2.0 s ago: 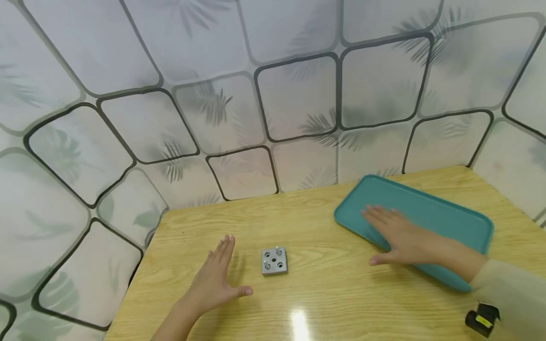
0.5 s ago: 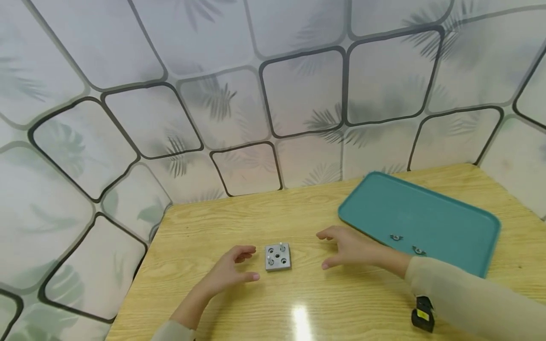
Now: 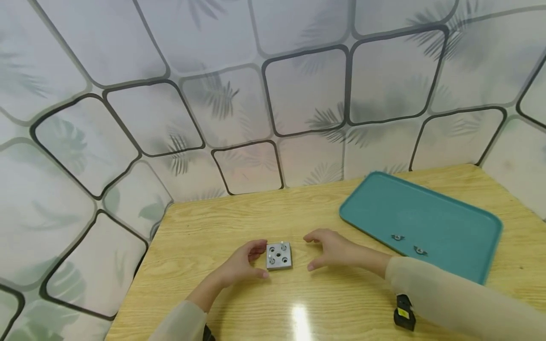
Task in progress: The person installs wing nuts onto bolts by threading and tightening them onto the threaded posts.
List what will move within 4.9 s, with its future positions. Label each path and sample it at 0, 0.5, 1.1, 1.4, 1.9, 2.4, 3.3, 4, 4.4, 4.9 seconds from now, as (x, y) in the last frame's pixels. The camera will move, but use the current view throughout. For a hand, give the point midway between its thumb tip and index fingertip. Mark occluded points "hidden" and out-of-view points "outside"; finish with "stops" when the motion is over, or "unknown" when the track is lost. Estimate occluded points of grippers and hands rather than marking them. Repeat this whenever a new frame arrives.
square metal plate with bolts: (279, 256) (279, 256) (280, 256) (283, 257) (287, 257) (296, 256) (306, 257) (320, 259) (325, 260) (330, 263)
left hand: (268, 256) (271, 256) (272, 257) (275, 259) (279, 259) (287, 259) (298, 260) (311, 261) (315, 262) (320, 265)
right hand: (306, 252) (290, 255) (286, 256) (289, 258) (294, 258) (303, 258) (314, 258) (327, 259) (332, 260) (337, 263)

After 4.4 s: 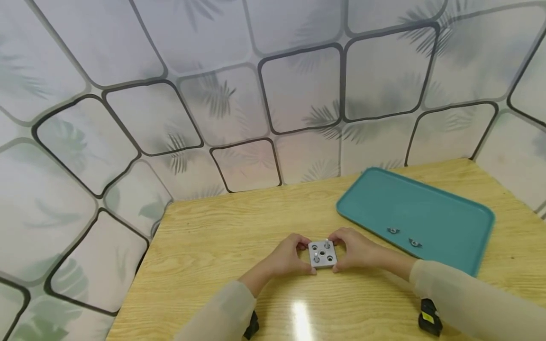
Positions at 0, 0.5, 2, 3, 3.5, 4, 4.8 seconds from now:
square metal plate with bolts: (322, 254) (327, 256) (336, 259) (336, 259) (337, 260) (339, 262) (344, 267)
left hand: (313, 257) (318, 259) (326, 262) stops
right hand: (330, 254) (334, 257) (355, 250) (377, 238) (370, 243) (358, 253) (351, 266)

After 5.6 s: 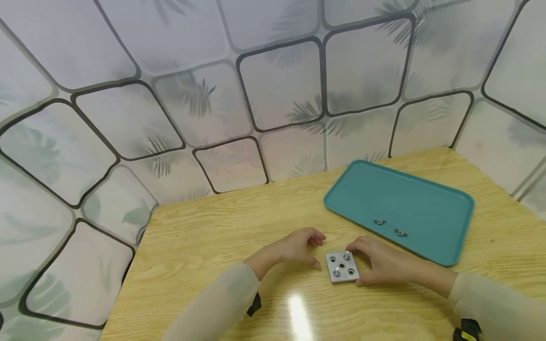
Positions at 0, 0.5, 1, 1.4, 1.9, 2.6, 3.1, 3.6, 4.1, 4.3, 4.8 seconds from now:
square metal plate with bolts: (342, 266) (348, 271) (350, 274) stops
small metal wing nut: (380, 223) (380, 223) (380, 223) (380, 223) (380, 223) (380, 223) (379, 219) (378, 219) (358, 217) (355, 224) (343, 237)
left hand: (322, 252) (327, 234) (343, 219) (364, 213) (383, 221) (386, 220) (379, 219) (378, 218) (363, 220) (357, 226) (345, 239)
right hand: (350, 266) (355, 271) (359, 274) stops

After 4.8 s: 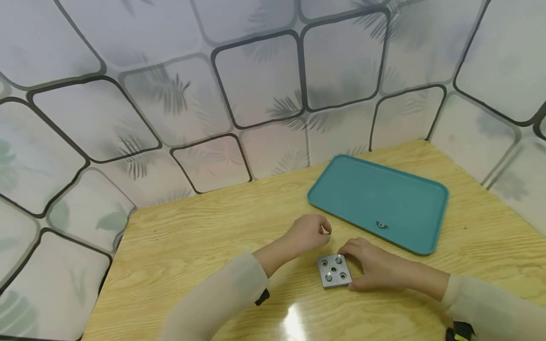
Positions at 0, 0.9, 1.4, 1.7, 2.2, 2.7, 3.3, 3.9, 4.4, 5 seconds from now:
small metal wing nut: (326, 232) (325, 268) (324, 269) (324, 272) (323, 273) (323, 272) (320, 269) stops
left hand: (328, 234) (325, 271) (323, 270) (324, 270) (325, 272) (330, 270) (324, 264) (316, 261) (315, 260) (317, 268)
right hand: (342, 270) (340, 269) (338, 268) (337, 269) (337, 268) (336, 268) (335, 267) stops

